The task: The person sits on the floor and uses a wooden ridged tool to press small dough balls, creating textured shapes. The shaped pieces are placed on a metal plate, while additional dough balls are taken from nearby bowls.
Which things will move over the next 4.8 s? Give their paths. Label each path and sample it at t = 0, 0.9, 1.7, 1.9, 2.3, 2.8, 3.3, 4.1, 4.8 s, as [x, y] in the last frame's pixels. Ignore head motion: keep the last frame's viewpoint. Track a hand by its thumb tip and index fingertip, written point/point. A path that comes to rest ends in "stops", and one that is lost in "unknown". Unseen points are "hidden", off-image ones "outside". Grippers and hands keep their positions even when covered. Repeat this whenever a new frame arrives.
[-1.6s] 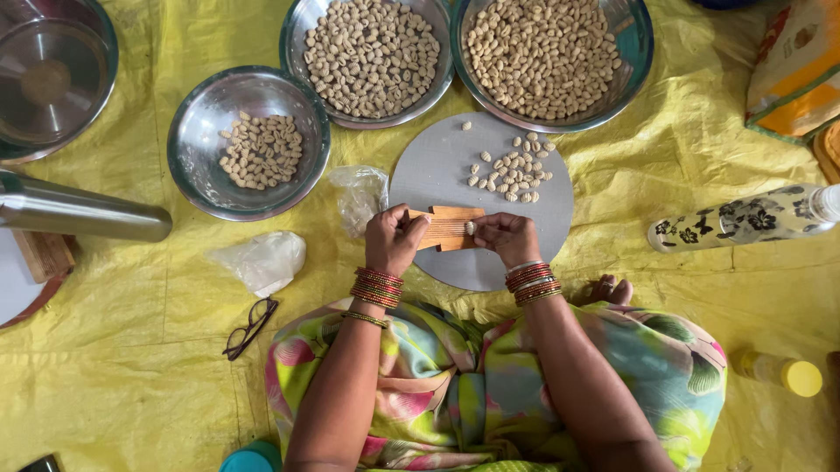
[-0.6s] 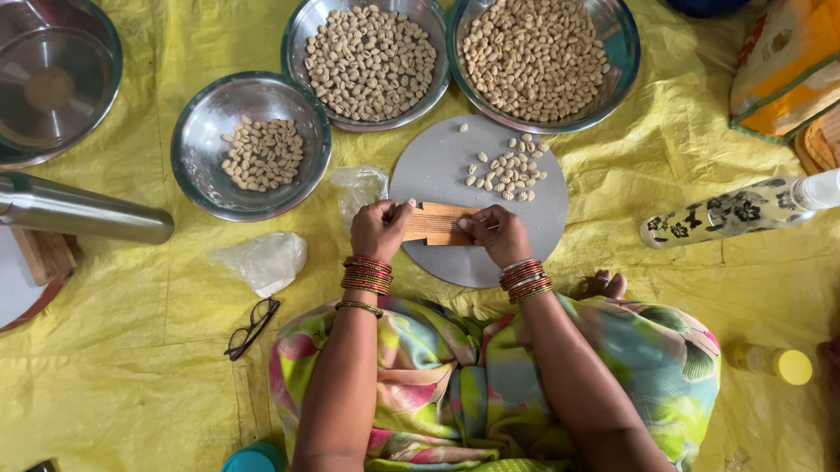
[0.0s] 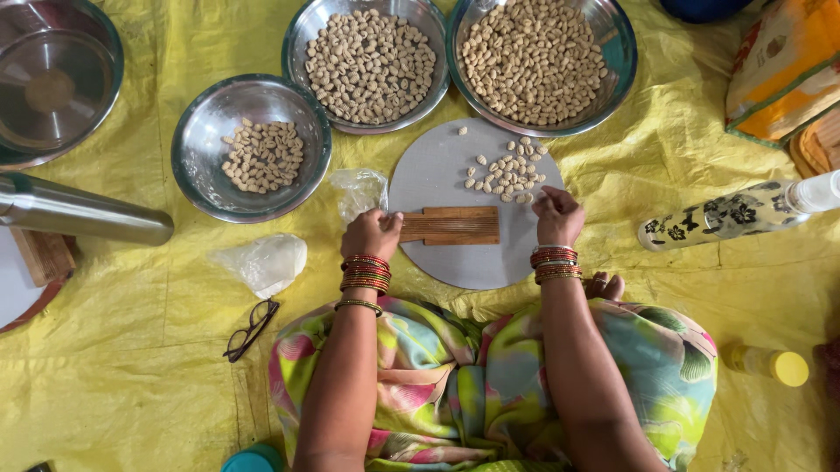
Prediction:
small dough piece: hidden hidden hidden hidden hidden [496, 197] [495, 195] [481, 205] [463, 222]
left hand: [400, 217]/[388, 225] [454, 219]/[443, 188] [451, 212]/[443, 195] [451, 216]/[443, 192] [435, 224]/[425, 194] [424, 201]/[421, 196] [397, 220]/[381, 207] [424, 210]/[403, 227] [429, 205]/[416, 213]
right hand: [543, 197]/[543, 191] [460, 236]/[450, 219] [458, 222]/[453, 220] [462, 220]/[458, 215] [498, 203]/[495, 189] [501, 197]/[498, 193] [503, 192]/[492, 194] [483, 206]/[481, 205] [468, 223]/[464, 216]

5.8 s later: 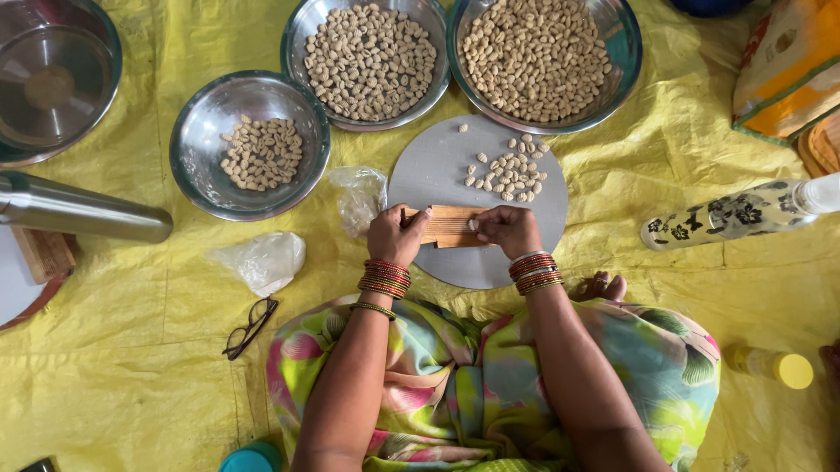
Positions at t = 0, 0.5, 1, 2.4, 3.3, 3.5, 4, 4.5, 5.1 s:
left hand: [430, 210]/[416, 222] [429, 210]/[414, 223] [421, 214]/[398, 228] [451, 224]/[448, 192] [458, 225]/[448, 213] [456, 227]/[448, 215] [423, 225]/[425, 204] [397, 212]/[382, 208] [399, 223]/[381, 214]
right hand: [482, 225]/[479, 221] [492, 225]/[489, 222] [501, 224]/[493, 217] [457, 244]/[448, 219] [467, 230]/[457, 223] [468, 229]/[463, 224] [511, 205]/[505, 195] [503, 202]/[503, 197] [486, 209]/[484, 209]

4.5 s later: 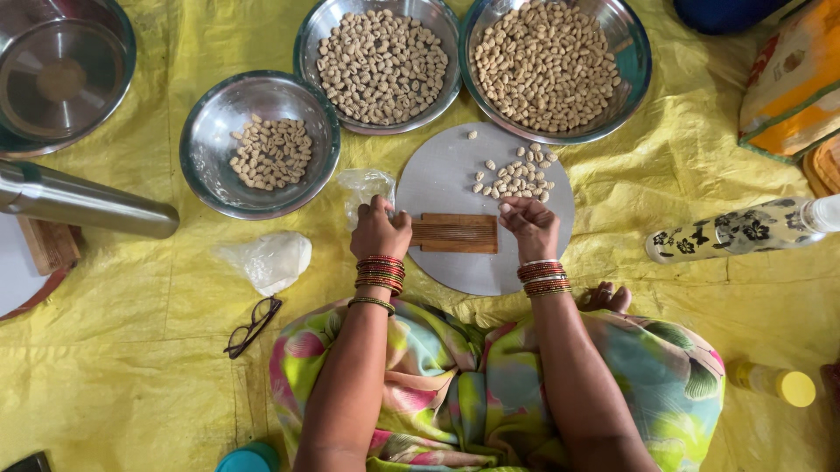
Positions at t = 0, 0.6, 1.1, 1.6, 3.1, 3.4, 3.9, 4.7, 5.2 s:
small dough piece: [505, 207] [492, 212] [483, 220] [469, 226] [474, 231] [479, 232] [484, 231] [480, 234] [535, 201]
left hand: [402, 212]/[387, 208] [403, 224]/[385, 214] [432, 213]/[406, 232] [433, 209]/[410, 229] [436, 213]/[409, 232] [436, 213]/[409, 231] [435, 214]/[406, 231] [427, 215]/[397, 234] [402, 221]/[387, 221]
right hand: [507, 205]/[507, 201] [490, 212]/[487, 212] [486, 219]/[485, 216] [471, 230]/[467, 223] [485, 228]/[481, 225] [489, 230]/[486, 227] [497, 233]/[491, 230] [480, 233]/[485, 228] [538, 201]/[533, 194]

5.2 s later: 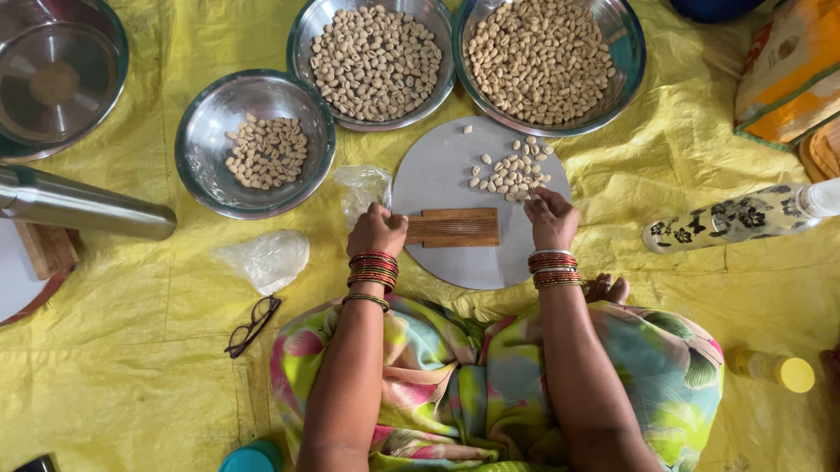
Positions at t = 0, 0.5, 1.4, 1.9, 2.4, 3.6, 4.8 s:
lump of dough: hidden hidden [448, 239] [448, 233] [437, 229] [400, 212] [402, 216]
left hand: [401, 218]/[385, 219] [451, 229]/[452, 198] [448, 234]/[462, 217] [453, 226]/[448, 211] [445, 230]/[437, 211] [411, 213]/[412, 211] [410, 215]/[414, 214]
right hand: [537, 197]/[532, 190] [456, 243]/[451, 213] [457, 238]/[453, 223] [461, 233]/[462, 223] [493, 210]/[494, 197] [499, 201]/[499, 194] [502, 199]/[490, 195]

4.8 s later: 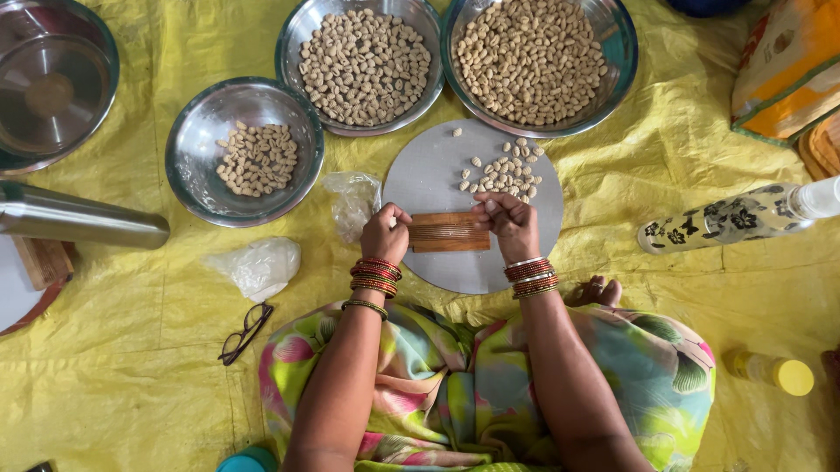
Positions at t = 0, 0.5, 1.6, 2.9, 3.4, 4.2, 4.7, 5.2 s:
ridged wooden paddle: [445, 232] [445, 232] [429, 233] [419, 227] [422, 227] [432, 230] stops
small dough piece: [490, 206] [488, 206] [460, 226] [454, 223] [449, 228] [458, 227] [465, 230] [472, 232]
left hand: [400, 220]/[405, 219] [397, 217]/[401, 217] [393, 222]/[370, 229] [418, 208]/[399, 227] [421, 210]/[402, 228] [415, 211]/[396, 232] [417, 215]/[397, 232] [409, 213]/[394, 234]
right hand: [491, 202]/[479, 198] [497, 223]/[481, 191] [470, 225]/[461, 221] [464, 224]/[461, 218] [459, 228]/[459, 222] [469, 227]/[468, 224] [478, 230]/[476, 228] [483, 232]/[477, 229]

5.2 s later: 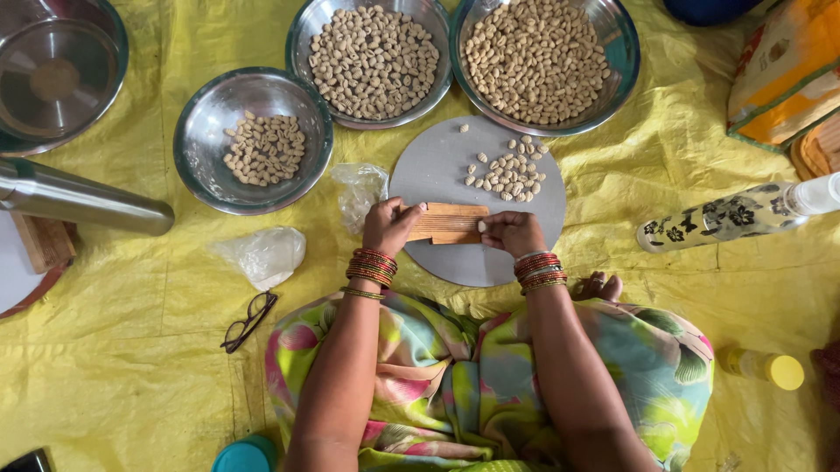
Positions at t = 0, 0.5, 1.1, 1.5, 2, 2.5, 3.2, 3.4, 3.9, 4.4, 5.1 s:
small dough piece: [482, 226] [479, 217] [477, 222] [478, 219] [508, 210] [541, 200] stops
left hand: [421, 204]/[405, 225] [407, 208]/[390, 225] [399, 213]/[377, 218] [401, 211]/[378, 216] [410, 209]/[393, 211] [443, 220]/[448, 197] [451, 223]/[461, 222] [450, 220]/[457, 212] [429, 217]/[435, 208] [401, 204]/[393, 212] [412, 223]/[378, 214]
right hand: [490, 226]/[485, 223] [488, 219]/[492, 220] [473, 227]/[485, 220] [473, 228]/[484, 217] [533, 202]/[542, 197] [463, 226]/[460, 202] [455, 231]/[447, 220] [458, 227]/[451, 216] [514, 190]/[516, 179] [522, 190]/[517, 187] [512, 195]/[505, 193]

